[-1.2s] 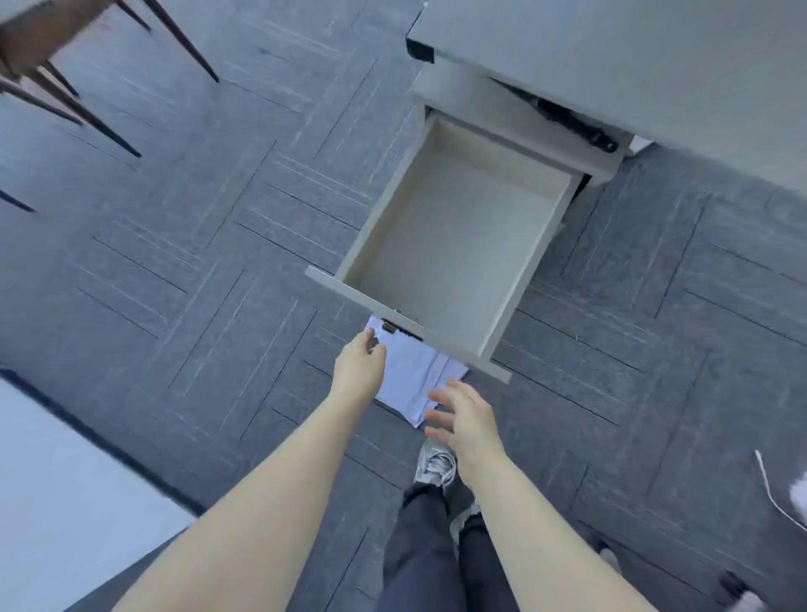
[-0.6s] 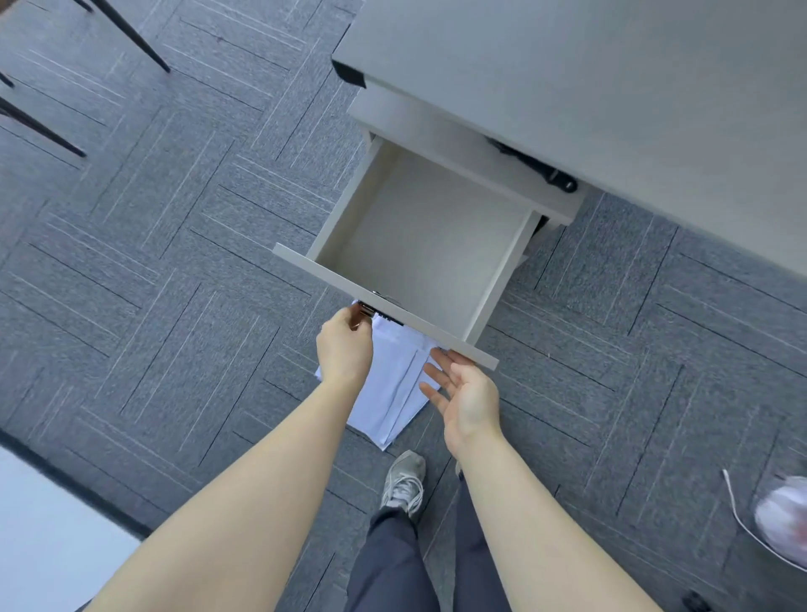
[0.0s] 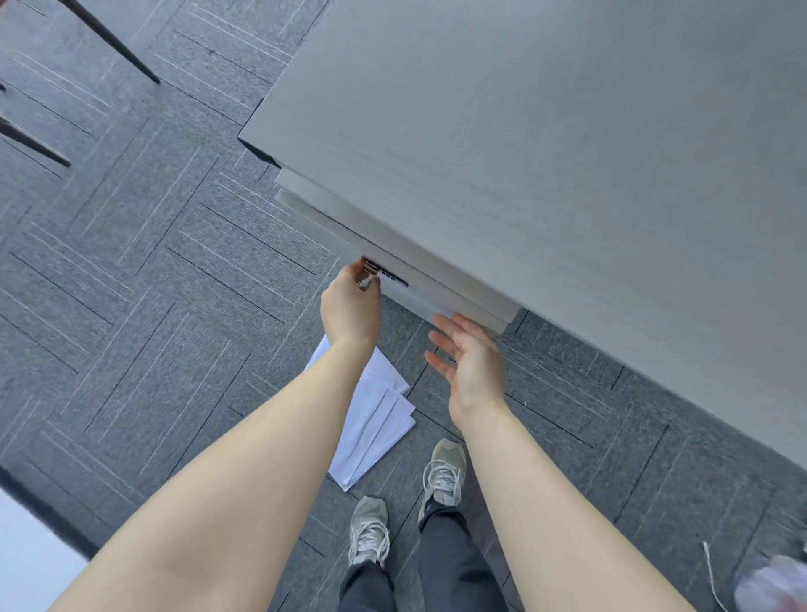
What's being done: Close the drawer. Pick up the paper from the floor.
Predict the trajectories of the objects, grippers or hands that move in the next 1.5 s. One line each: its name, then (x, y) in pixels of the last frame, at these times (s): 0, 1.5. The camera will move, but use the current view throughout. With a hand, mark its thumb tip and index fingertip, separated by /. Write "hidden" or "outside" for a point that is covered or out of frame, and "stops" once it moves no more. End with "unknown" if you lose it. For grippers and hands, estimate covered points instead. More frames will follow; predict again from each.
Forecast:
light grey drawer with black lock: (393, 268) (426, 253)
left hand: (370, 276)/(364, 261) (253, 429)/(261, 422)
right hand: (452, 332)/(450, 313) (350, 450)/(355, 441)

